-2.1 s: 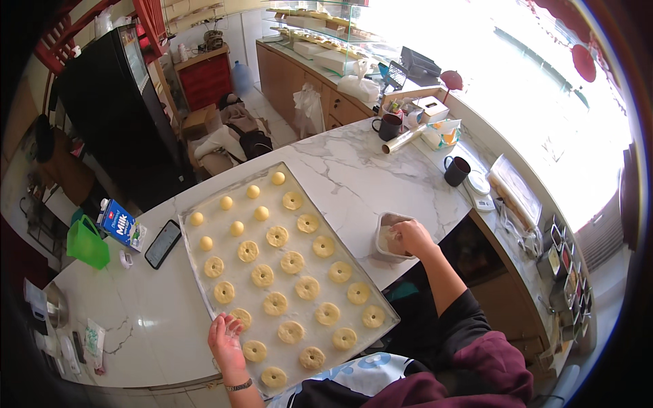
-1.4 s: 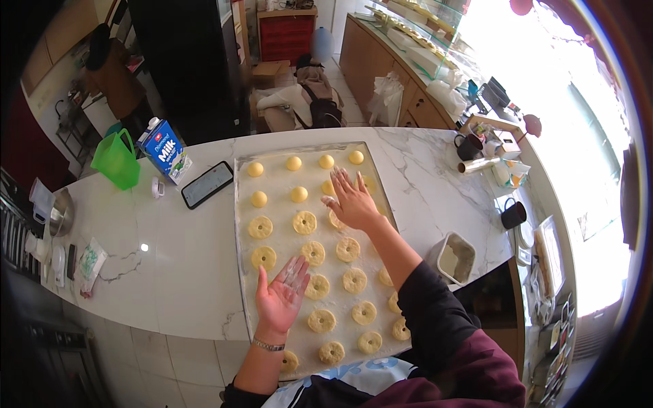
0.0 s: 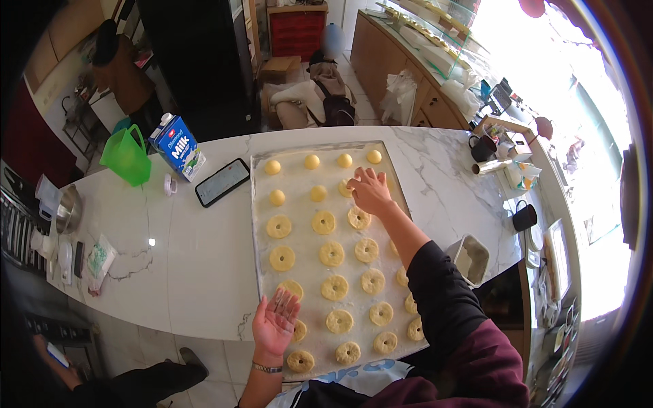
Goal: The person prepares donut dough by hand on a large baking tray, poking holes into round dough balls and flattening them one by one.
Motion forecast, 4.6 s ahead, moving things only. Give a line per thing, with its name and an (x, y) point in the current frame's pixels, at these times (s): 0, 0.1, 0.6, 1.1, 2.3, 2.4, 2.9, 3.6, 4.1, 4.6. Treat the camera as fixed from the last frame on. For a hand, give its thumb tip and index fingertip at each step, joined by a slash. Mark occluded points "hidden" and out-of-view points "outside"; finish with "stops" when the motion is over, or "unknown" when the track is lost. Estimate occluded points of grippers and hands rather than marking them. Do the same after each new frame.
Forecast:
pale yellow donut dough piece: (346, 189) (346, 188) (316, 262) (337, 282) (354, 304) (355, 309) (341, 318) (353, 328) stops
left hand: (262, 299)/(279, 290) (262, 299)/(280, 291) (290, 293)/(307, 285) (328, 289)/(333, 284) (340, 303)/(335, 289) (340, 304)/(337, 291) (328, 312)/(328, 303) (337, 318)/(339, 312) (333, 318)/(335, 312) (336, 316)/(341, 311)
right hand: (356, 193)/(350, 189) (352, 195)/(349, 188) (318, 271)/(320, 259) (343, 305)/(347, 288) (365, 307)/(357, 292) (362, 311)/(353, 296) (354, 317)/(344, 302) (358, 321)/(348, 309) stops

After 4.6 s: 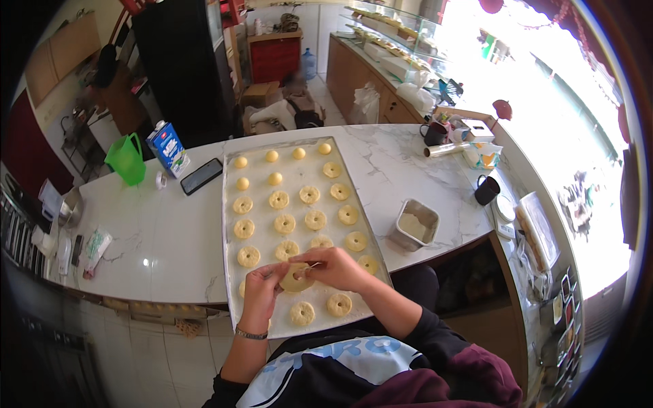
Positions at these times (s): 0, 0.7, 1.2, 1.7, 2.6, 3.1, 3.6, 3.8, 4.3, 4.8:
pale yellow donut dough piece: (296, 276) (308, 269) (309, 271) (321, 209) (307, 173) stops
left hand: (284, 265)/(290, 265) (300, 259)/(305, 261) (303, 260)/(308, 263) (242, 263)/(249, 257) (222, 275)/(229, 272) (256, 255)/(265, 253) (253, 235)/(287, 231) (228, 245)/(263, 236) (210, 279)/(227, 266) (213, 215)/(188, 192)
right hand: (305, 269)/(296, 256) (320, 264)/(310, 250) (317, 262)/(307, 245) (324, 205)/(320, 202) (423, 198)/(421, 193) (418, 225)/(418, 226) (295, 261)/(290, 234) (277, 214)/(281, 190) (270, 195)/(275, 175) (309, 215)/(309, 192)

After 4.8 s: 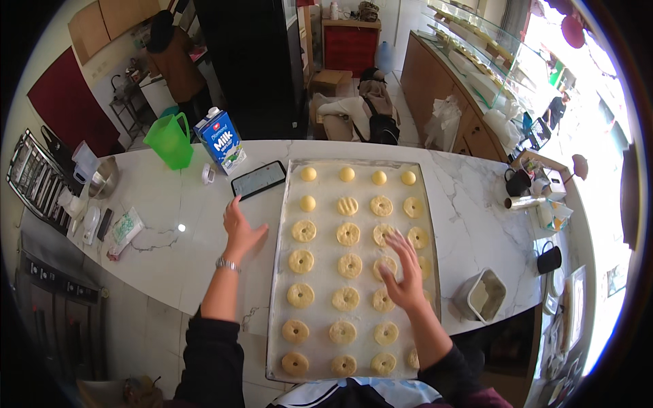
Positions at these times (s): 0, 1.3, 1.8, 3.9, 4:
pale yellow donut dough piece: (348, 206) (348, 206) (350, 202) (311, 323) (315, 323)
black smartphone: (258, 181) (165, 202) stops
left hand: (264, 226)/(239, 196) (216, 254)/(187, 243) (248, 293)/(227, 286) (318, 321)/(324, 309) (319, 322)/(324, 309)
right hand: (382, 267)/(389, 240) (368, 235)/(378, 208) (351, 212)/(352, 194) (327, 327)/(326, 311) (328, 326)/(327, 311)

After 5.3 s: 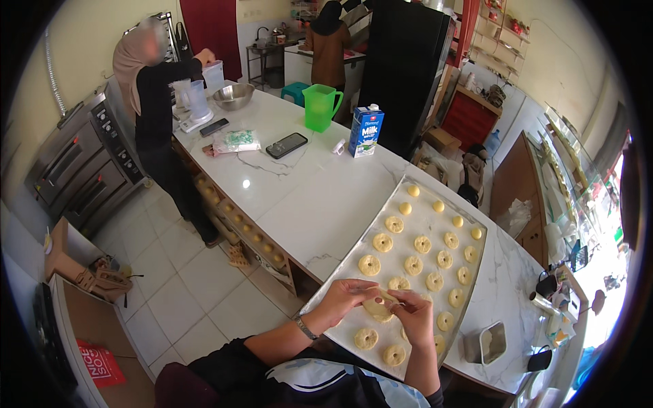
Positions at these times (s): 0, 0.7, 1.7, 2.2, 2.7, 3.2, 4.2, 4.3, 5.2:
pale yellow donut dough piece: (380, 304) (373, 305) (376, 302) (373, 303) (377, 305) (381, 313) (383, 306) (383, 305) (431, 243)
left hand: (377, 294)/(381, 287) (370, 294)/(372, 292) (371, 292)/(373, 293) (369, 290)/(372, 292) (377, 296)/(377, 297) (383, 309)/(381, 306) (382, 294)/(382, 296) (382, 292)/(383, 294) (322, 233)/(325, 230)
right hand: (387, 306)/(389, 291) (381, 303)/(380, 289) (385, 305)/(384, 292) (382, 305)/(381, 291) (383, 306)/(385, 284) (383, 319)/(376, 300) (391, 308)/(391, 287) (388, 306)/(389, 286) (432, 245)/(432, 237)

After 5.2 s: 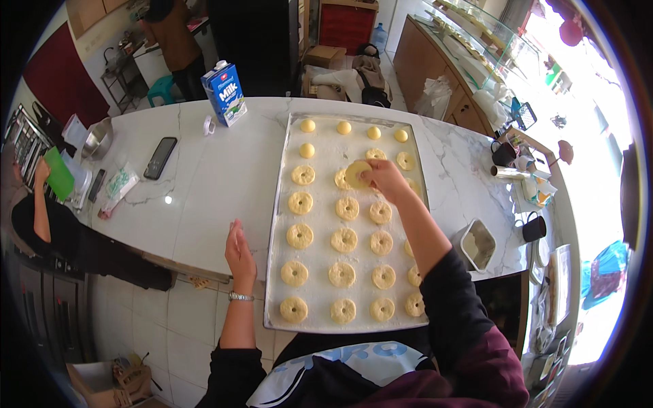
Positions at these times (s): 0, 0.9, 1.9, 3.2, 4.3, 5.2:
pale yellow donut dough piece: (358, 174) (347, 154) stops
pale yellow donut dough piece: (307, 150) (307, 150) (307, 150) (309, 152) (305, 238) (312, 264)
left hand: (236, 230)/(240, 221) (237, 226)/(243, 223) (242, 232)/(283, 223) (240, 260)/(261, 250) (290, 239)/(301, 239) (309, 257)/(306, 241)
right hand: (360, 176)/(356, 166) (475, 240)/(477, 242) (301, 166)/(309, 144) (322, 152)/(315, 151) (311, 253)/(309, 236) (325, 262)/(317, 242)

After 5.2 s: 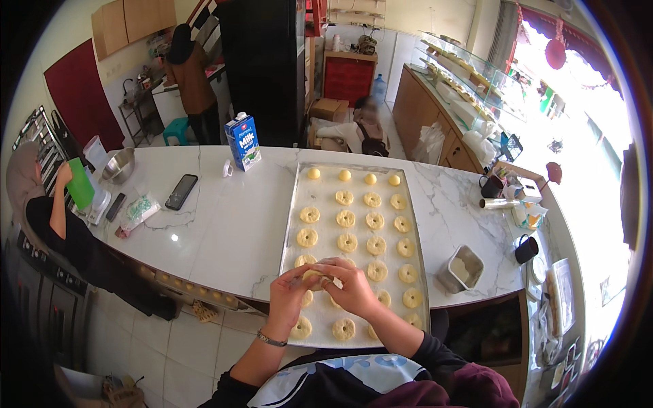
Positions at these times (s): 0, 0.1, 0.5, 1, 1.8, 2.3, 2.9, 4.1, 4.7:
pale yellow donut dough piece: (314, 278) (316, 279) (322, 287) (323, 287) (320, 289) (326, 291) (332, 292) (340, 292) (343, 287)
left hand: (312, 278)/(310, 266) (311, 280)/(309, 268) (315, 283)/(315, 275) (314, 282)/(315, 277) (316, 280)/(318, 277) (319, 279)/(323, 279) (326, 279)/(330, 281) (338, 284)/(338, 279) (337, 281)/(338, 278)
right hand: (325, 281)/(319, 264) (326, 284)/(319, 267) (329, 285)/(320, 270) (331, 288)/(324, 272) (333, 287)/(326, 271) (333, 287)/(327, 275) (340, 291)/(333, 272) (348, 291)/(335, 274) (349, 283)/(341, 262)

